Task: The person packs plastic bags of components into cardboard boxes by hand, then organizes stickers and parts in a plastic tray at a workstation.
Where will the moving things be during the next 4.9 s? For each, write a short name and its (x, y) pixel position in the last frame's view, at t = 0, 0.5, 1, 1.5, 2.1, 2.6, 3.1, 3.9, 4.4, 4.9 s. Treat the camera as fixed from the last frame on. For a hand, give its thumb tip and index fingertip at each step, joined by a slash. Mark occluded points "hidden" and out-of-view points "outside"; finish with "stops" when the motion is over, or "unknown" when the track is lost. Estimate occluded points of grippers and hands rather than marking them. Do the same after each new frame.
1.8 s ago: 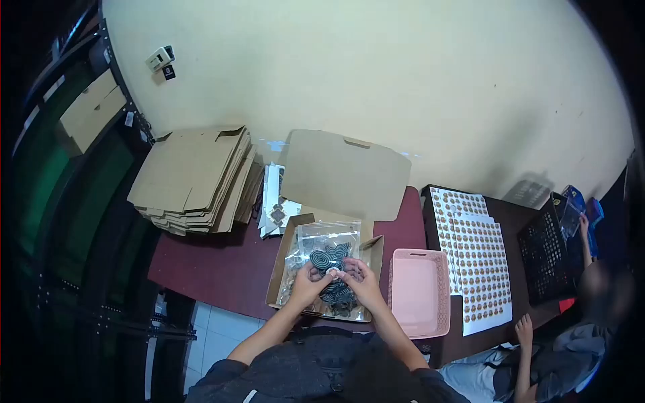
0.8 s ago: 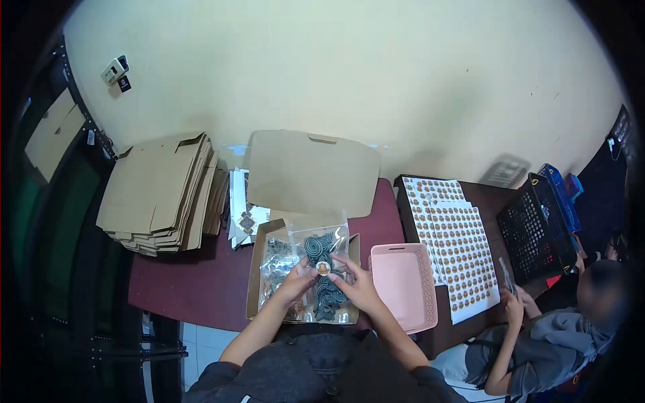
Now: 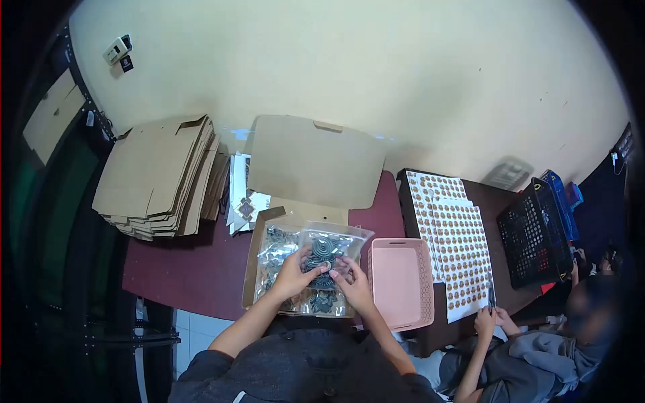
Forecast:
clear zip bag of dark green coils with round sticker: (328, 260) (332, 262) (329, 265) (331, 266) (334, 263) (333, 269) (325, 276) (327, 271) (324, 273) (323, 266)
left hand: (326, 269)/(316, 248) (326, 270)/(324, 247) (324, 269)/(317, 252) (320, 264)/(312, 253) (332, 281)/(321, 250) (331, 284)/(327, 249) (318, 263)/(319, 261) (327, 275)/(327, 250) (322, 265)/(321, 262) (310, 261)/(322, 258)
right hand: (333, 271)/(337, 256) (337, 268)/(339, 259) (335, 270)/(333, 266) (339, 266)/(339, 260) (336, 264)/(338, 264) (354, 257)/(354, 249) (341, 265)/(336, 263) (331, 270)/(332, 253) (329, 256)/(345, 245) (348, 250)/(340, 249)

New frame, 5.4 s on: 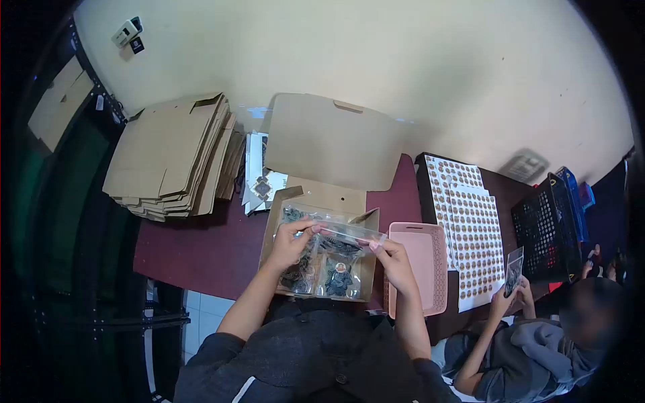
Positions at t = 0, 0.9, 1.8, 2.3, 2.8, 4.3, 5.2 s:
clear zip bag of dark green coils with round sticker: (341, 242) (336, 265) (339, 258) (342, 257) stops
left hand: (317, 228)/(323, 226) (325, 255)/(339, 255) (336, 258)/(337, 261) (340, 257)/(339, 256) (343, 265)/(339, 253) (327, 249)/(330, 255) (330, 252)/(333, 254)
right hand: (371, 245)/(362, 242) (353, 254)/(349, 256) (345, 262)/(349, 246) (350, 256)/(351, 249) (349, 255)/(352, 248) (339, 260)/(352, 245) (339, 267)/(349, 244)

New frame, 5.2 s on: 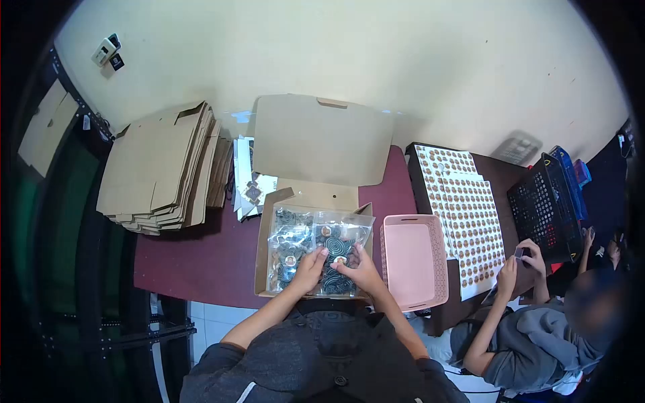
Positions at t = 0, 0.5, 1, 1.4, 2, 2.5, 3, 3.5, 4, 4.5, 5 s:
clear zip bag of dark green coils with round sticker: (340, 258) (337, 259) (342, 259) (332, 264) (339, 239) (332, 252) (326, 254) (339, 249) (332, 256) (329, 257) (332, 249)
left hand: (325, 252)/(328, 254) (322, 250)/(328, 252) (335, 266)/(333, 251) (324, 241)/(329, 240) (349, 267)/(339, 230) (323, 247)/(330, 240) (301, 236)/(307, 224) (345, 267)/(329, 234) (319, 258)/(327, 256) (325, 256)/(331, 256) (314, 248)/(322, 247)
right hand: (334, 266)/(343, 243) (344, 258)/(346, 247) (354, 244)/(349, 241) (349, 246)/(339, 246) (338, 258)/(344, 229) (340, 235)/(345, 228) (350, 245)/(341, 245) (354, 239)/(349, 231) (356, 248)/(349, 251) (339, 256)/(337, 247) (354, 254)/(348, 253)

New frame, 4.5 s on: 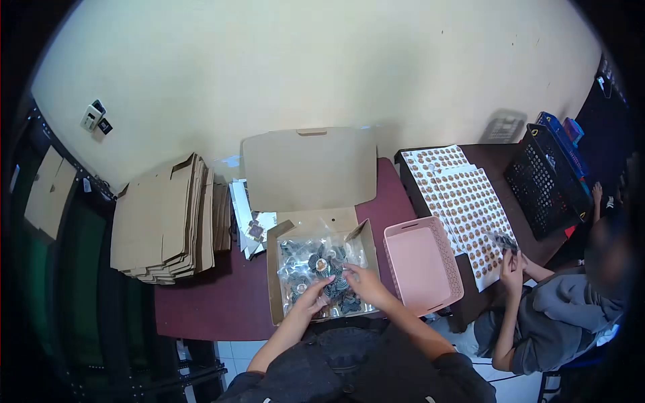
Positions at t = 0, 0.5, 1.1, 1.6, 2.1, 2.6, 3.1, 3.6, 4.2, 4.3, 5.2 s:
clear zip bag of dark green coils with round sticker: (338, 278) (340, 269) (345, 282) (345, 283) (346, 280) stops
clear zip bag of dark green coils with round sticker: (507, 245) (507, 245) (507, 245) (507, 245) (507, 245) (507, 245) (497, 230) (503, 207) (380, 273) (330, 289) (175, 332)
left hand: (331, 278)/(338, 277) (320, 272)/(328, 270) (332, 288)/(334, 291) (330, 296)/(324, 291) (367, 290)/(362, 284) (418, 277)/(419, 278) (422, 274)/(420, 269) (415, 263)/(417, 255) (358, 271)/(322, 240) (338, 273)/(295, 251) (264, 298)/(231, 277)
right hand: (343, 275)/(341, 267) (358, 270)/(353, 271) (362, 277)/(359, 278) (363, 283)/(361, 266) (394, 277)/(393, 272) (417, 290)/(417, 283) (432, 279)/(440, 271) (429, 260)/(433, 252) (369, 267)/(372, 252) (353, 269)/(358, 253) (280, 293)/(287, 280)

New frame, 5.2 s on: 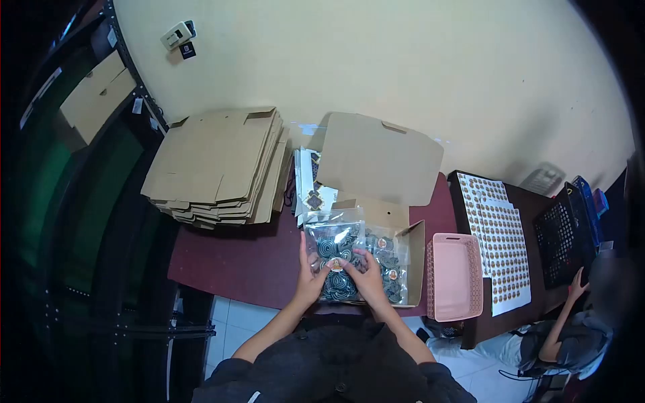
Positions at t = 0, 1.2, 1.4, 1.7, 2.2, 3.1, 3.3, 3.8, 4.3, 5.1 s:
clear zip bag of dark green coils with round sticker: (336, 258) (365, 240) (368, 241) (371, 244) (366, 240) (368, 233) (369, 242) (360, 264) (361, 256) (377, 244)
left hand: (332, 263)/(302, 235) (358, 255)/(331, 223) (365, 264)/(335, 223) (367, 267)/(341, 221) (361, 263)/(336, 223) (361, 253)/(336, 218) (354, 258)/(335, 221) (362, 244)/(359, 248) (354, 230)/(360, 244) (368, 258)/(369, 236)
right hand: (345, 262)/(352, 253) (365, 252)/(376, 243) (369, 249)/(380, 242) (371, 253)/(382, 245) (363, 253)/(381, 244) (369, 254)/(383, 241) (386, 243)/(385, 235) (371, 251)/(372, 251) (382, 248)/(369, 253) (374, 252)/(384, 234)

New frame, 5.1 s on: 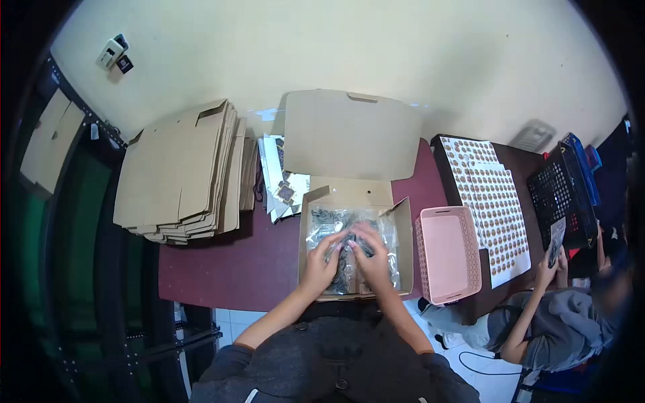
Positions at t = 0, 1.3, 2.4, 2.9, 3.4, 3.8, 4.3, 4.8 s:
clear zip bag of dark green coils with round sticker: (346, 258) (346, 273) (348, 265) (331, 265) (338, 239) (353, 249) (353, 249) (353, 239)
left hand: (346, 258)/(344, 233) (317, 269)/(329, 258) (335, 262)/(343, 256) (296, 241)/(325, 244) (298, 235)/(302, 226) (332, 251)/(328, 236) (335, 250)/(329, 234) (333, 245)/(322, 228)
right hand: (352, 250)/(361, 227) (378, 279)/(370, 273) (362, 236)/(375, 215) (359, 249)/(347, 254) (386, 245)/(383, 239) (385, 259)/(381, 256) (386, 264)/(384, 258) (388, 247)/(389, 238)

